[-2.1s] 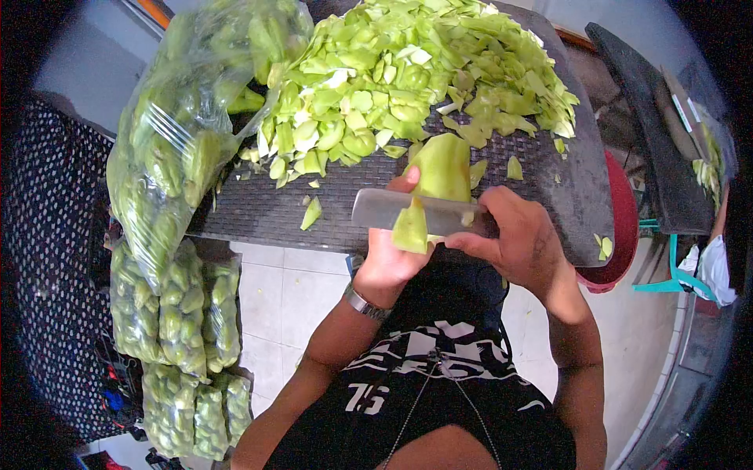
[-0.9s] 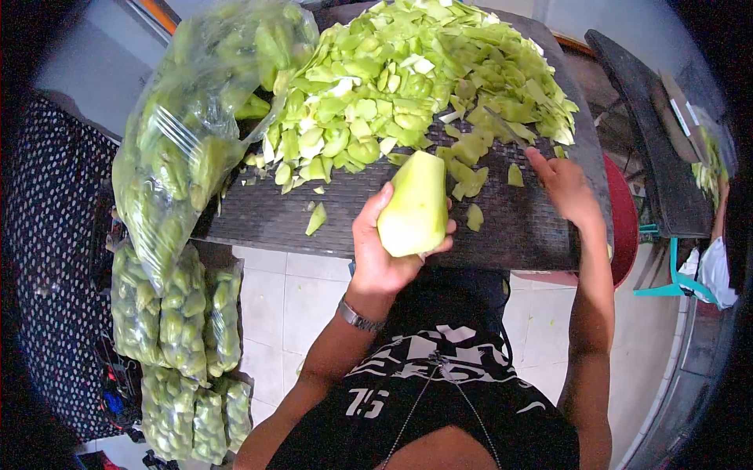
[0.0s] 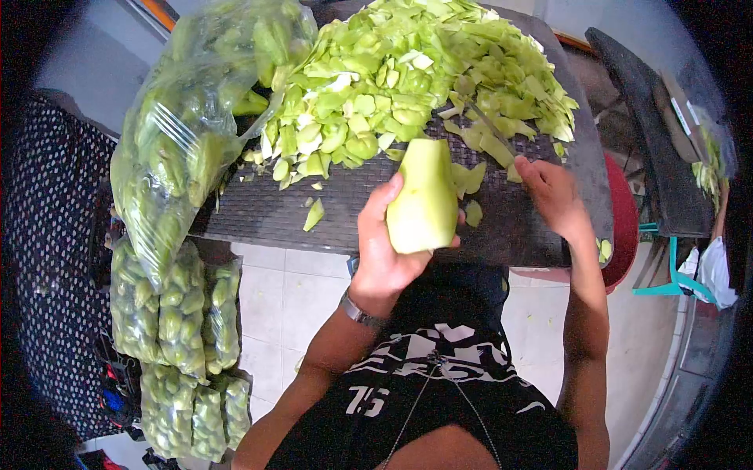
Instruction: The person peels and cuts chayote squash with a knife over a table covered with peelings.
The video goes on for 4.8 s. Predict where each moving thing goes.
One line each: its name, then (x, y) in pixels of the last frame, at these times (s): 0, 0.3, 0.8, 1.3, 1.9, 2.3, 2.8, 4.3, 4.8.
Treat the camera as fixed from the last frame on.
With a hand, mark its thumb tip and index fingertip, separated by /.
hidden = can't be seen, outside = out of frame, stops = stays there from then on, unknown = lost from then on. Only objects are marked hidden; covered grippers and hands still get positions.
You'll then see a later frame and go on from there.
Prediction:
wide-bladed kitchen knife: (499, 136) (426, 210) (496, 145) (423, 235) (472, 157) (472, 159) (471, 182) (470, 171) (437, 210)
peeled chayote squash: (424, 197) (434, 187) (428, 201) (432, 191) (430, 192) (439, 215) (434, 204) (434, 208) (439, 198)
left hand: (389, 172)/(437, 166) (404, 200)/(435, 175) (396, 171)/(441, 166) (401, 166)/(443, 169) (400, 176)/(442, 170) (432, 240)/(457, 183) (445, 248)/(447, 182) (405, 182)/(454, 179) (401, 169)/(444, 165)
right hand: (512, 167)/(530, 181) (452, 240)/(481, 211) (516, 165)/(535, 188) (448, 257)/(475, 220) (492, 184)/(517, 202) (493, 193)/(514, 189) (491, 209)/(511, 193) (488, 197)/(508, 199) (459, 243)/(488, 225)

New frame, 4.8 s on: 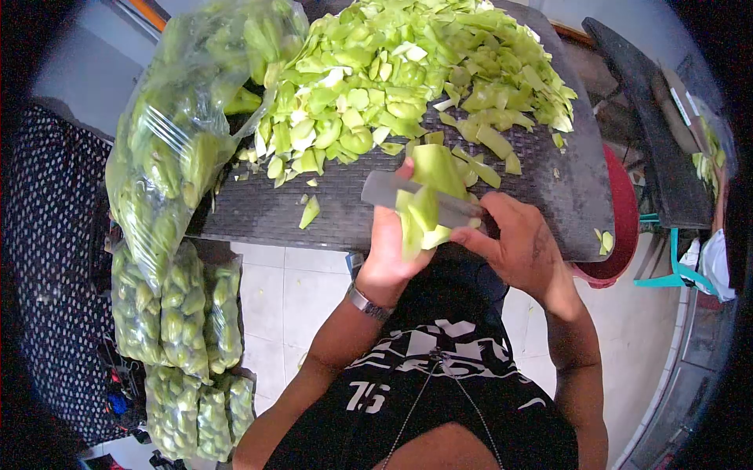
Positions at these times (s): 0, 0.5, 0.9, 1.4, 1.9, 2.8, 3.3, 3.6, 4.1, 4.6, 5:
wide-bladed kitchen knife: (433, 204) (438, 220) (490, 138) (436, 203) (419, 213) (432, 187) (430, 187) (453, 168) (473, 155) (448, 192) (502, 113)
peeled chayote squash: (435, 192) (441, 189) (442, 210) (430, 174) (428, 174) (433, 163) (432, 161) (426, 173) (410, 169) (426, 179) (418, 189)
left hand: (395, 163)/(439, 158) (408, 187)/(436, 159) (429, 263)/(446, 159) (403, 162)/(435, 155) (399, 150)/(440, 142) (397, 151)/(442, 142) (390, 148)/(433, 138) (383, 162)/(435, 151) (371, 153)/(420, 142) (390, 167)/(432, 162) (380, 166)/(437, 157)
right hand: (456, 238)/(485, 218) (461, 248)/(490, 222) (503, 164)/(522, 172) (461, 231)/(478, 192) (445, 240)/(452, 158) (460, 203)/(483, 116) (456, 203)/(480, 111) (474, 189)/(495, 111) (493, 179)/(515, 124) (469, 217)/(492, 146) (522, 142)/(545, 123)

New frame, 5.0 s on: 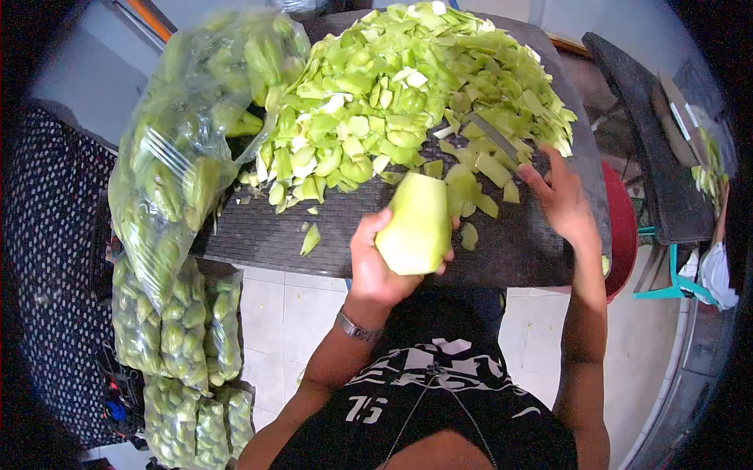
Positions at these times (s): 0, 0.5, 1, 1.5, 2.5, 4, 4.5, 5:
wide-bladed kitchen knife: (501, 142) (416, 244) (413, 241) (483, 151) (424, 241) (460, 192) (484, 183) (440, 190)
peeled chayote squash: (416, 224) (419, 202) (427, 204) (417, 208) (429, 201) (423, 228) (408, 212) (422, 206)
left hand: (379, 203)/(435, 192) (394, 185)/(432, 176) (399, 187)/(438, 181) (384, 193)/(426, 182) (396, 196)/(429, 180) (393, 204)/(437, 200) (368, 188)/(412, 182) (387, 182)/(421, 175)
right hand: (521, 173)/(544, 151) (438, 269)/(467, 195) (437, 270)/(467, 192) (503, 180)/(523, 163) (446, 270)/(477, 199) (485, 218)/(516, 177) (491, 215)/(503, 208) (436, 249)/(450, 212)

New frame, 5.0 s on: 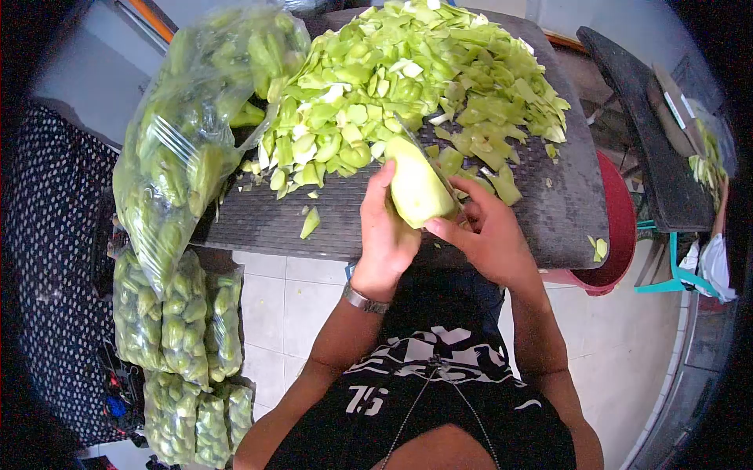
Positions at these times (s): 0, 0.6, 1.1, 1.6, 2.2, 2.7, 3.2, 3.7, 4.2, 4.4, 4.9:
wide-bladed kitchen knife: (434, 167) (446, 166) (438, 157) (432, 163) (420, 173) (417, 174) (406, 161) (415, 171) (399, 174) (407, 162) (396, 162)
peeled chayote squash: (418, 183) (419, 164) (422, 161) (424, 164) (424, 171) (430, 177) (421, 165) (431, 170) (427, 158) (422, 155) (415, 158)
left hand: (383, 159)/(416, 154) (388, 131)/(416, 129) (394, 125)/(423, 125) (394, 126)/(422, 128) (395, 122)/(416, 129) (388, 125)/(406, 126) (368, 114)/(410, 115) (383, 116)/(424, 120) (372, 117)/(412, 112) (355, 123)/(396, 104) (456, 176)/(404, 121)
right hand: (432, 222)/(445, 190) (447, 223)/(458, 182) (458, 202)/(463, 155) (453, 205)/(461, 156) (446, 209)/(459, 152) (449, 206)/(457, 144) (438, 207)/(456, 180) (450, 214)/(465, 201) (441, 209)/(463, 182) (443, 203)/(454, 183) (446, 214)/(454, 197)

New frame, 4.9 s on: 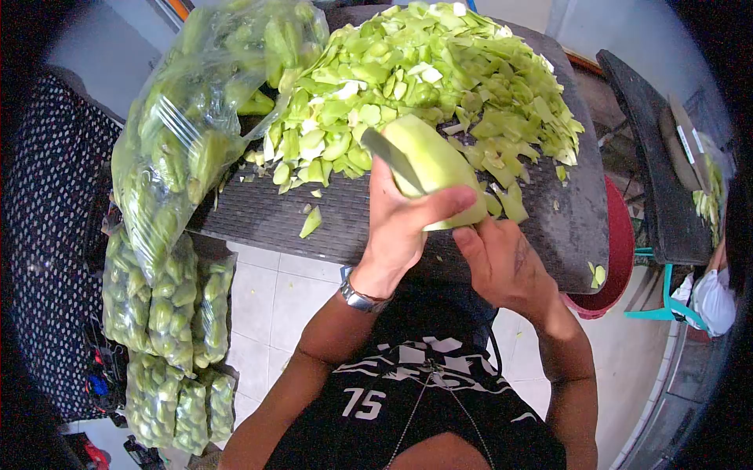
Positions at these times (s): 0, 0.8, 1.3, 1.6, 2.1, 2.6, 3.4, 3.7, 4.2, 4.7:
wide-bladed kitchen knife: (409, 172) (416, 161) (395, 158) (363, 168) (358, 168) (368, 149) (406, 168) (413, 171) (358, 152) (367, 123)
peeled chayote squash: (432, 172) (421, 165) (433, 167) (415, 176) (419, 175) (415, 159) (422, 171) (427, 167) (424, 176) (416, 162)
left hand: (473, 196)/(423, 130) (460, 164)/(397, 120) (435, 164)/(422, 133) (420, 161)/(409, 137) (429, 161)/(408, 127) (478, 188)/(412, 137) (449, 168)/(419, 137) (470, 183)/(411, 137) (429, 158)/(420, 130) (417, 142)/(412, 123)
right hand: (456, 232)/(465, 214) (459, 201)/(456, 201) (451, 205)/(478, 182) (434, 222)/(466, 164) (453, 216)/(465, 141) (457, 215)/(476, 141) (453, 223)/(459, 175) (456, 224)/(459, 184) (455, 218)/(477, 146) (435, 205)/(474, 139)

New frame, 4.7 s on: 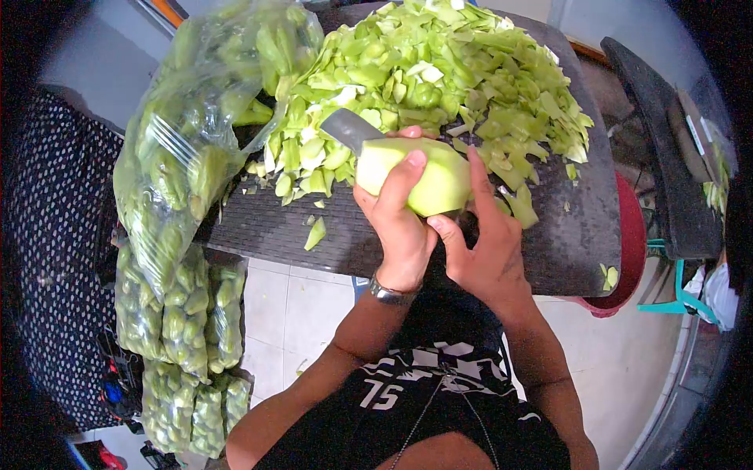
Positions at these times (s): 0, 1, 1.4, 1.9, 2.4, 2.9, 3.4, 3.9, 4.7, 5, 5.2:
wide-bladed kitchen knife: (362, 135) (350, 211) (352, 211) (355, 216) (363, 186) (360, 186) (365, 175) (384, 139) (503, 120) (418, 242) (419, 272)
peeled chayote squash: (415, 175) (423, 209) (423, 215) (420, 217) (416, 190) (414, 197) (417, 186) (406, 199) (414, 215) (418, 230) (432, 225)
peeled chayote half: hidden hidden hidden hidden hidden hidden hidden (448, 116) (474, 155) (478, 163) (478, 163)
left hand: (415, 155)/(410, 133) (361, 229)/(430, 149) (372, 222)/(427, 158) (389, 245)/(427, 160) (402, 213)/(397, 149) (411, 206)/(404, 153) (409, 177)/(430, 156) (426, 175)/(397, 145) (431, 210)/(432, 185) (420, 228)/(443, 207) (440, 245)/(453, 210)
right hand: (438, 218)/(478, 146) (472, 245)/(467, 162) (452, 243)/(474, 151) (454, 251)/(464, 158) (450, 225)/(475, 156) (444, 230)/(455, 158) (463, 234)/(461, 167) (446, 212)/(448, 163) (478, 180)/(487, 168) (449, 274)/(475, 215) (452, 298)/(485, 247)

